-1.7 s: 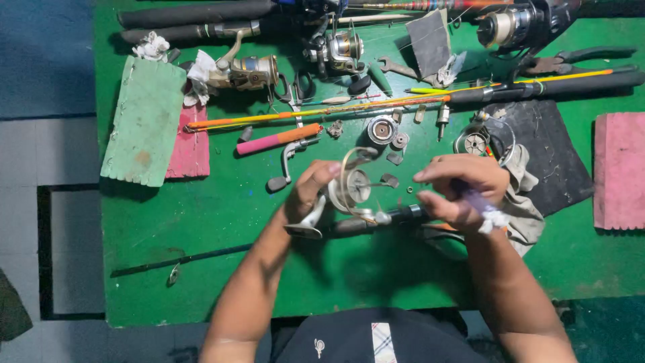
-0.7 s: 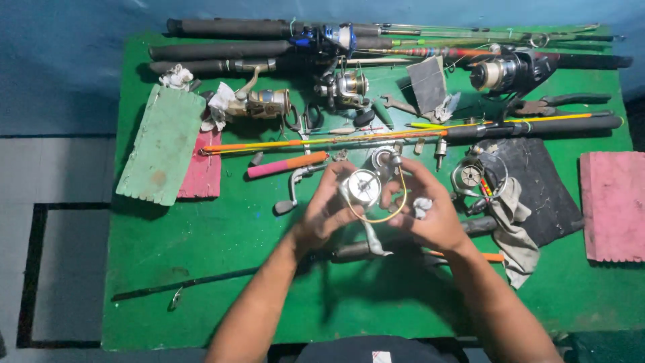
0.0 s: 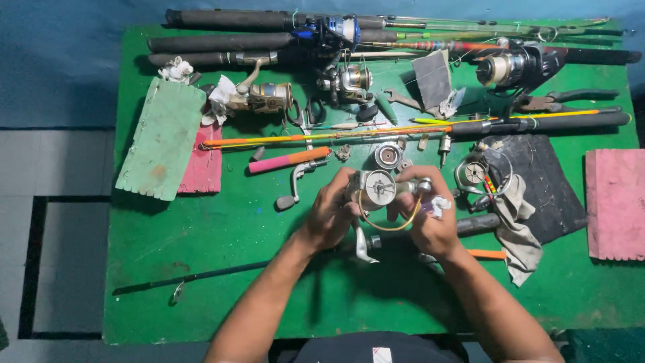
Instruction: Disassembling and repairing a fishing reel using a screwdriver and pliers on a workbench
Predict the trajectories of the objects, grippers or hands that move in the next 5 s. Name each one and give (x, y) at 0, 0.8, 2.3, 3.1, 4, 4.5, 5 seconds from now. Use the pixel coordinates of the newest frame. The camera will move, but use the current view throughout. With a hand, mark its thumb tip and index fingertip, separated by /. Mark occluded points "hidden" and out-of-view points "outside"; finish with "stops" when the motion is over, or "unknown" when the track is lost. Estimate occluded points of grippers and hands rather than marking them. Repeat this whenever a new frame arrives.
silver fishing reel body: (355, 202) (309, 183) (281, 145) (315, 180) (308, 200) (320, 205) (325, 208)
reel rotor with gold bail wire: (381, 189) (382, 164) (441, 153) (413, 178) stops
screwdriver with clear purple handle: (426, 206) (417, 186) (468, 168) (434, 201) (373, 194) (385, 212) (385, 209)
left hand: (363, 208)/(366, 184) (339, 175)/(323, 165) (303, 139)/(287, 126) (342, 173)/(332, 165) (331, 192)/(324, 187) (345, 208)/(332, 199) (348, 209)/(343, 196)
right hand: (401, 193)/(402, 176) (401, 172)/(406, 160) (438, 166)/(449, 161) (421, 209)/(465, 168) (400, 228)/(370, 159) (382, 223)/(362, 192) (391, 223)/(362, 197)

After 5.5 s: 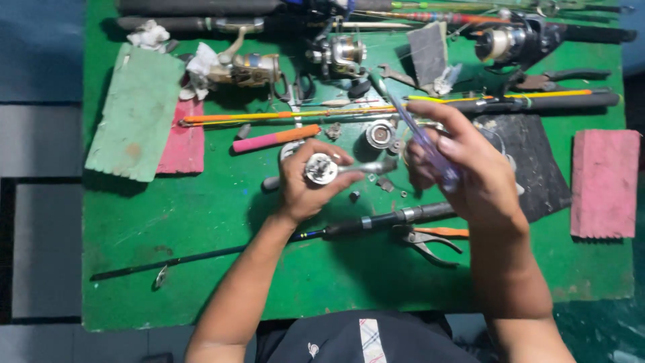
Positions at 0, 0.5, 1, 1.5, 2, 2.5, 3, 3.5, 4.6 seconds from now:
silver fishing reel body: (321, 169) (319, 173) (324, 180) (328, 183) (329, 183) (343, 197) (343, 201) (341, 199) (337, 195)
screwdriver with clear purple handle: (421, 139) (406, 154) (389, 184) (391, 184) (377, 182) (382, 196) (384, 201) (388, 199) (369, 191)
left hand: (361, 177)/(340, 159) (354, 164)/(343, 160) (350, 170)/(338, 170) (351, 177)/(341, 173) (343, 178)/(337, 173) (355, 201)/(352, 190) (353, 204)/(353, 194) (355, 206)/(351, 196) (348, 201)/(346, 193)
right hand: (443, 143)/(409, 109) (420, 163)/(401, 147) (401, 193)/(375, 178) (404, 190)/(377, 179) (395, 194)/(374, 179) (412, 214)/(394, 203) (421, 214)/(390, 197) (414, 215)/(392, 202) (429, 206)/(376, 189)

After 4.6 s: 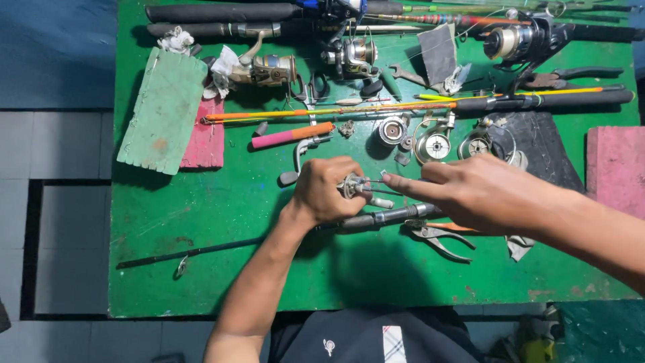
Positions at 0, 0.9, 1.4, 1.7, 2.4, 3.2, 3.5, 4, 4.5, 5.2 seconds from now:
screwdriver with clear purple handle: (383, 180) (390, 178) (393, 176) (395, 173) (390, 169) (387, 175) (386, 178) (406, 181) (397, 178) (396, 182)
left hand: (362, 192)/(360, 185) (366, 189)/(361, 180) (365, 187)/(359, 178) (366, 185)/(357, 176) (363, 184)/(357, 179) (362, 188)/(357, 180) (365, 191)/(360, 183) (371, 189)/(365, 180) (378, 190)/(366, 182) (371, 187)/(364, 179)
right hand: (443, 195)/(389, 177) (419, 185)/(396, 170) (410, 186)/(399, 171) (413, 174)/(404, 177) (414, 168)/(415, 172) (418, 179)/(389, 172) (399, 184)/(394, 164) (426, 189)/(404, 176) (437, 187)/(410, 168) (423, 188)/(413, 182)

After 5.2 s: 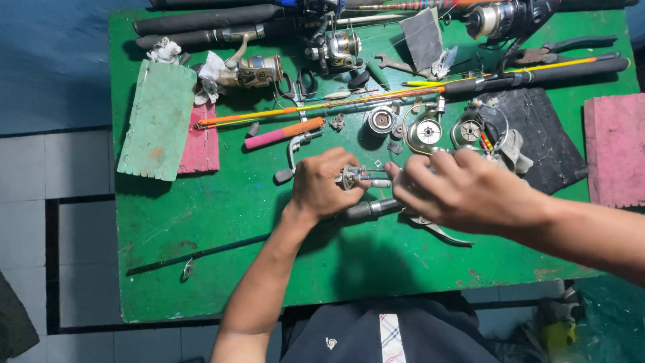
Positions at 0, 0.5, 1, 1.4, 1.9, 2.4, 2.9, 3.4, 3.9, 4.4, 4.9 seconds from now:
screwdriver with clear purple handle: (384, 170) (381, 164) (388, 158) (383, 161) (378, 160) (380, 158) (384, 161) (374, 158) (373, 160) (378, 160) (402, 139)
left hand: (364, 179)/(356, 172) (363, 177)/(352, 167) (362, 173)/(349, 163) (363, 173)/(351, 165) (362, 171)/(349, 166) (360, 171)/(348, 164) (361, 174)/(349, 165) (360, 171)/(348, 165) (364, 174)/(350, 164) (367, 175)/(349, 162) (361, 165)/(352, 159)
right hand: (411, 174)/(400, 170) (425, 172)/(387, 155) (418, 172)/(380, 159) (423, 161)/(397, 166) (406, 156)/(397, 168) (397, 154)/(401, 158) (405, 160)/(399, 167) (404, 160)/(395, 164) (399, 161)/(395, 165) (390, 157)/(387, 153) (395, 158)/(389, 133)

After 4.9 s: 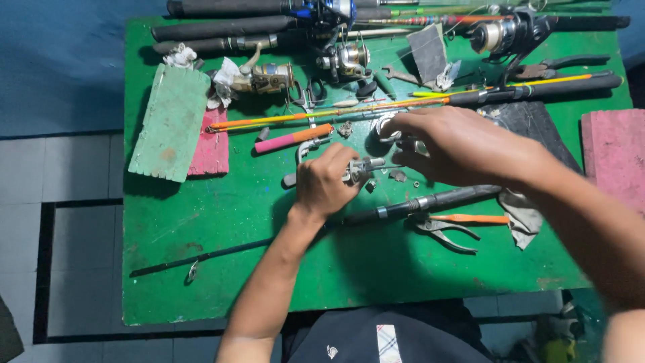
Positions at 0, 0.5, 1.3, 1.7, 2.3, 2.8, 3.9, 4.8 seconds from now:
silver fishing reel body: (355, 171) (354, 171) (355, 171) (354, 170) (355, 170) (353, 170) (290, 140) (314, 134)
screwdriver with clear purple handle: (408, 143) (379, 153) (385, 153) (382, 152) (385, 152) (387, 150) (385, 156) (423, 140)
left hand: (366, 169)/(358, 162) (366, 157)/(361, 158) (370, 161)/(360, 157) (370, 160)/(356, 156) (367, 158)/(357, 156) (368, 158)/(356, 156) (325, 129)/(303, 128) (333, 141)/(332, 122)
right hand: (401, 161)/(396, 137) (377, 166)/(388, 167) (382, 162)/(379, 160) (378, 163)/(377, 155) (377, 165)/(375, 157) (378, 163)/(375, 156) (386, 166)/(383, 158) (420, 155)/(399, 128)

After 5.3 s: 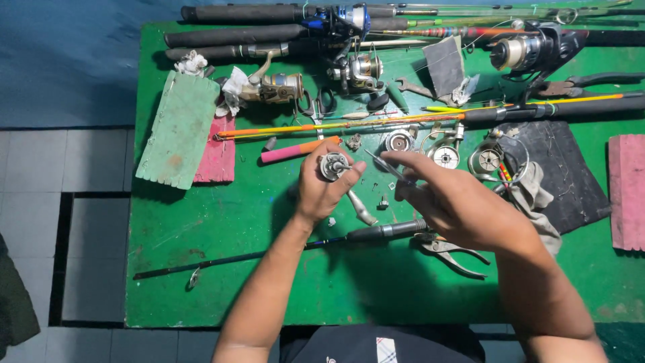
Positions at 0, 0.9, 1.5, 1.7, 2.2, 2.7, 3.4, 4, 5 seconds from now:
silver fishing reel body: (334, 166) (345, 176) (349, 178) (348, 178) (347, 177) (348, 181) (353, 181) (341, 175) (350, 185)
screwdriver with clear purple handle: (397, 173) (406, 182) (406, 189) (406, 188) (404, 188) (388, 190) (375, 187) (390, 194) (379, 195)
left hand: (361, 167)/(349, 165) (355, 182)/(362, 155) (360, 181)/(366, 153) (358, 182)/(364, 158) (355, 180)/(356, 167) (353, 182)/(346, 173) (359, 183)/(350, 172) (353, 166)/(339, 164) (363, 172)/(346, 178)
right hand: (405, 193)/(385, 159) (410, 193)/(381, 173) (408, 196)/(379, 181) (406, 200)/(378, 181) (397, 196)/(373, 180) (399, 194)/(376, 179) (394, 197)/(374, 192) (393, 207)/(366, 186) (390, 199)/(372, 190)

